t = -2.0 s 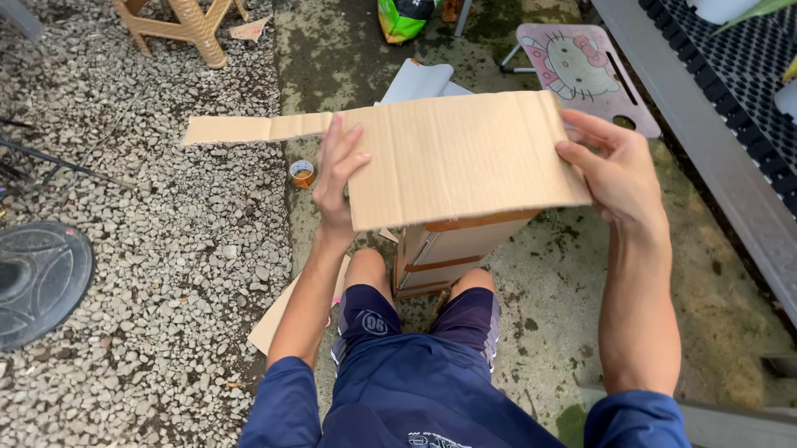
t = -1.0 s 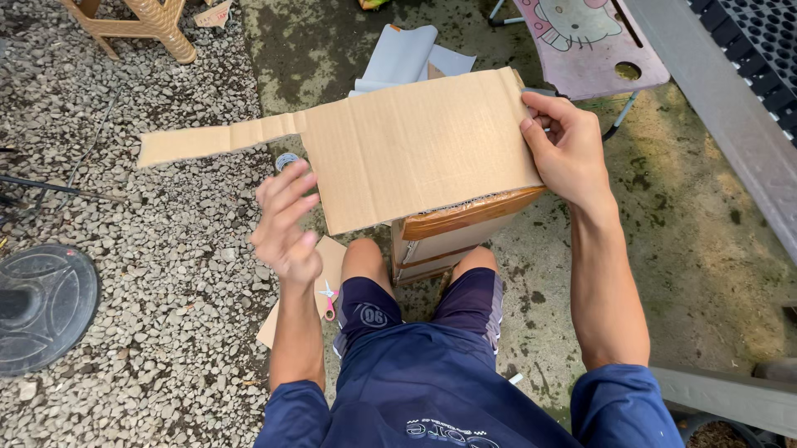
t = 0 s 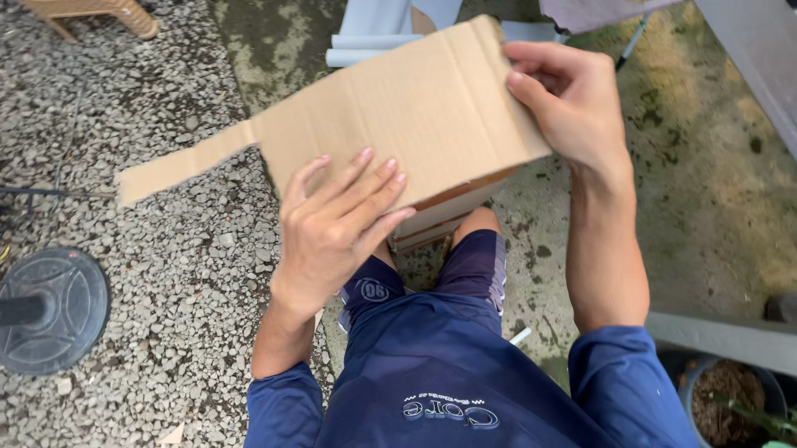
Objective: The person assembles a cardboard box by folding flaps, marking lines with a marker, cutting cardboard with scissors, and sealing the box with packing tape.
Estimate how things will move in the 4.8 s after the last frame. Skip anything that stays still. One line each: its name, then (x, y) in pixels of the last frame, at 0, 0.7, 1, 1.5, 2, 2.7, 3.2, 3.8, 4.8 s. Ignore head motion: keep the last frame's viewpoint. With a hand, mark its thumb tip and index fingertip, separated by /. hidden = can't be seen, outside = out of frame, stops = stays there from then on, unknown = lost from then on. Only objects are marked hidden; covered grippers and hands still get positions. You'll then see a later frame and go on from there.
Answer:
flat cardboard piece with a long narrow strip: (392, 124) (393, 126) (385, 128) (387, 124) (385, 121) (383, 104) (392, 117) (412, 78) (423, 52)
tall cardboard box with brown tape: (442, 214) (442, 214) (442, 214) (442, 214) (442, 214) (440, 211) (443, 232) (424, 214) (404, 182)
left hand: (403, 211)/(398, 178) (407, 211)/(408, 172) (388, 219)/(406, 175) (404, 198)/(398, 171) (401, 202)/(413, 173) (405, 180)/(412, 151) (432, 177)/(380, 154) (441, 148)/(411, 114) (426, 62)/(389, 74)
right hand: (511, 77)/(507, 50) (500, 95)/(505, 54) (500, 97)/(501, 62) (492, 94)/(491, 64) (481, 92)/(483, 60) (506, 107)/(482, 70) (463, 166)/(491, 127) (407, 231)/(488, 184) (372, 201)/(461, 177)

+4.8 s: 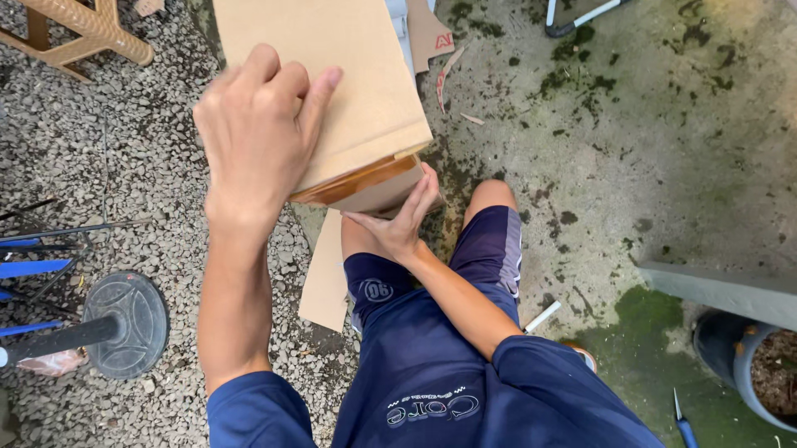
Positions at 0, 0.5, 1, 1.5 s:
flat cardboard piece with a long narrow strip: (326, 68) (356, 94) (379, 113) (381, 79)
tall cardboard box with brown tape: (371, 189) (383, 177) (366, 202) (371, 205)
right hand: (345, 211)/(426, 178) (350, 217)/(422, 181) (415, 144)/(418, 103) (401, 131)/(397, 92)

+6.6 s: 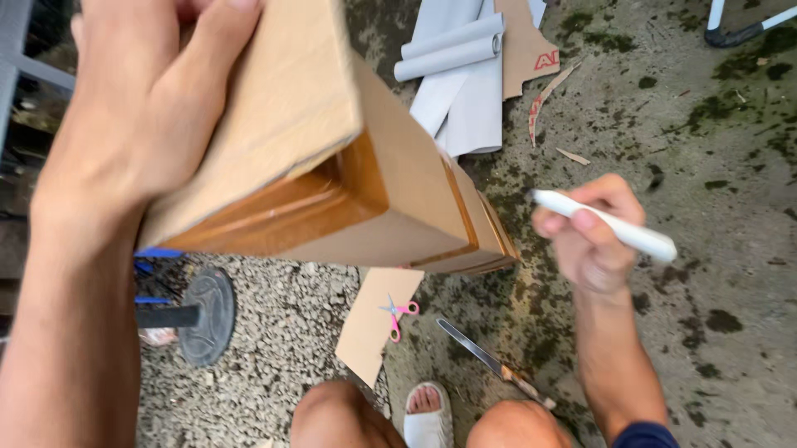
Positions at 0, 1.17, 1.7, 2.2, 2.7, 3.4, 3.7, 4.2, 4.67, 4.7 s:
flat cardboard piece with a long narrow strip: (261, 100) (252, 142) (251, 144) (254, 139) (262, 140) (318, 127) (351, 82) (391, 109) (389, 116) (389, 116)
tall cardboard box with brown tape: (398, 199) (398, 199) (398, 199) (398, 199) (398, 199) (438, 218) (461, 228) (512, 194) stops
white marker: (603, 224) (433, 170) (393, 81) (373, 33) (447, 82) (531, 190) (571, 214) (485, 271) (473, 273) (469, 276)
left hand: outside (225, 92)/outside (229, 102)/outside (247, 96)/outside (246, 107)/outside (252, 186)/(278, 72) (238, 201)/(285, 75) (270, 218)/(326, 72) (264, 217)/(322, 72) (263, 219)/(321, 73)
right hand: (584, 213)/(577, 204) (416, 197)/(386, 175) (372, 98)/(351, 82) (349, 34)/(328, 19) (427, 67)/(408, 72) (521, 177)/(512, 179) (564, 201)/(557, 187) (463, 259)/(473, 212) (442, 253)/(450, 206) (438, 255)/(448, 207)

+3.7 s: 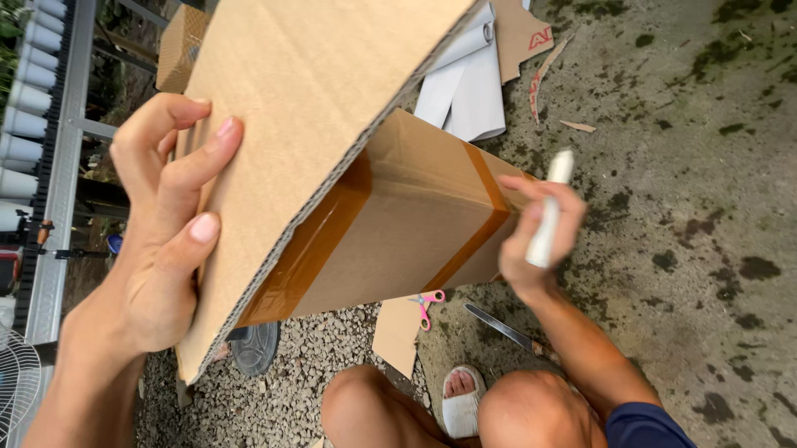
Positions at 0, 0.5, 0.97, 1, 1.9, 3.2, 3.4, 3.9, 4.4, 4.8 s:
flat cardboard piece with a long narrow strip: (293, 118) (318, 134) (317, 140) (316, 140) (337, 159) (315, 143) (316, 143) (316, 138) (291, 146) (255, 148)
tall cardboard box with brown tape: (398, 224) (438, 191) (438, 191) (438, 191) (438, 191) (438, 191) (438, 191) (438, 191) (438, 191) (392, 230)
white marker: (550, 209) (421, 259) (410, 261) (407, 264) (323, 375) hidden hidden (443, 212) (539, 158) (460, 138)
left hand: (212, 215)/(243, 120) (227, 223)/(265, 115) (222, 222)/(263, 115) (221, 224)/(262, 116) (257, 209)/(287, 109) (212, 259)/(243, 163) (216, 257)/(249, 166) (220, 245)/(253, 152) (211, 247)/(241, 151) (182, 244)/(202, 169)
right hand: (539, 197)/(537, 186) (402, 251)/(405, 210) (382, 246)/(385, 207) (379, 247)/(384, 208) (315, 368)/(321, 342) (334, 174)/(357, 124) (333, 180)/(360, 122) (378, 196)/(371, 184) (520, 135)/(505, 111) (434, 134)/(442, 144)

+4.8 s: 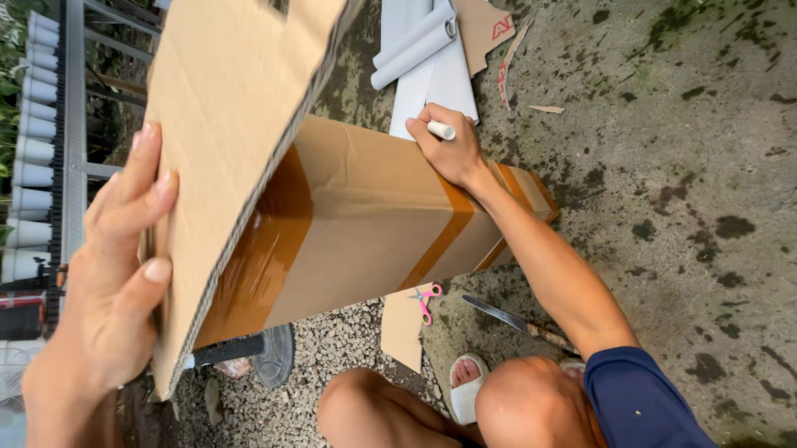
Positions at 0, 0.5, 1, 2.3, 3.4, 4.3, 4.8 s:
flat cardboard piece with a long narrow strip: (224, 156) (112, 261) (116, 312) (151, 327) (121, 114) (497, 292) (514, 313)
tall cardboard box with brown tape: (374, 224) (331, 218) (309, 250) (352, 242) (431, 146) (792, 114) (575, 110)
white marker: (438, 129) (403, 178) (415, 244) (231, 260) (493, 172) outside (796, 331)
left hand: (163, 253)/(174, 180) (102, 248)/(87, 244) (84, 294)/(76, 321) (90, 283)/(93, 308) outside (438, 249)/(443, 246) (477, 283)/(436, 254)
right hand: (412, 129)/(421, 138) (386, 165)/(391, 175) (392, 241)/(397, 234) (190, 271)/(183, 244) (412, 229)/(473, 169) outside (757, 286)/(787, 313)

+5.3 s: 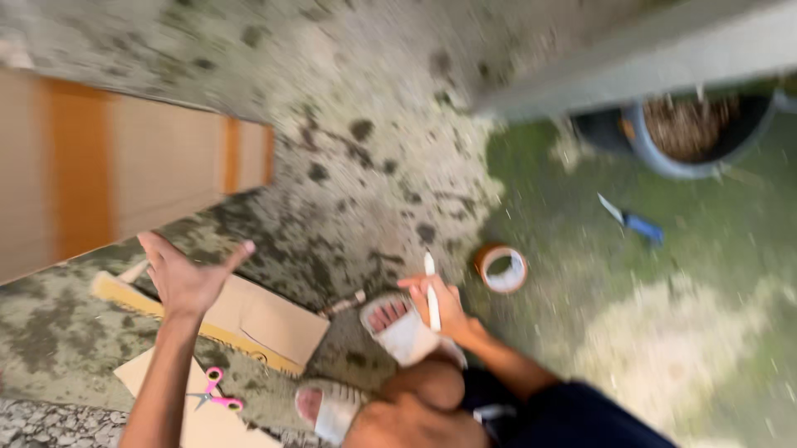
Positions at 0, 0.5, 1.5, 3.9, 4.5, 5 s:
tall cardboard box with brown tape: (118, 162) (118, 162) (186, 107) (9, 275) stops
white marker: (432, 292) (461, 281) (424, 290) outside (326, 204) (366, 328)
black marker cap: hidden hidden hidden hidden (298, 195) (285, 266)
left hand: (249, 246)/(136, 224) (293, 329)/(281, 295) (215, 168)/(27, 198) (232, 95)/(194, 80) (261, 189)/(292, 191) (267, 270)/(290, 255)
right hand: (417, 293)/(424, 291) (451, 262)/(446, 257) (410, 276)/(407, 271) outside (292, 202)/(311, 195) (350, 315)/(329, 296)

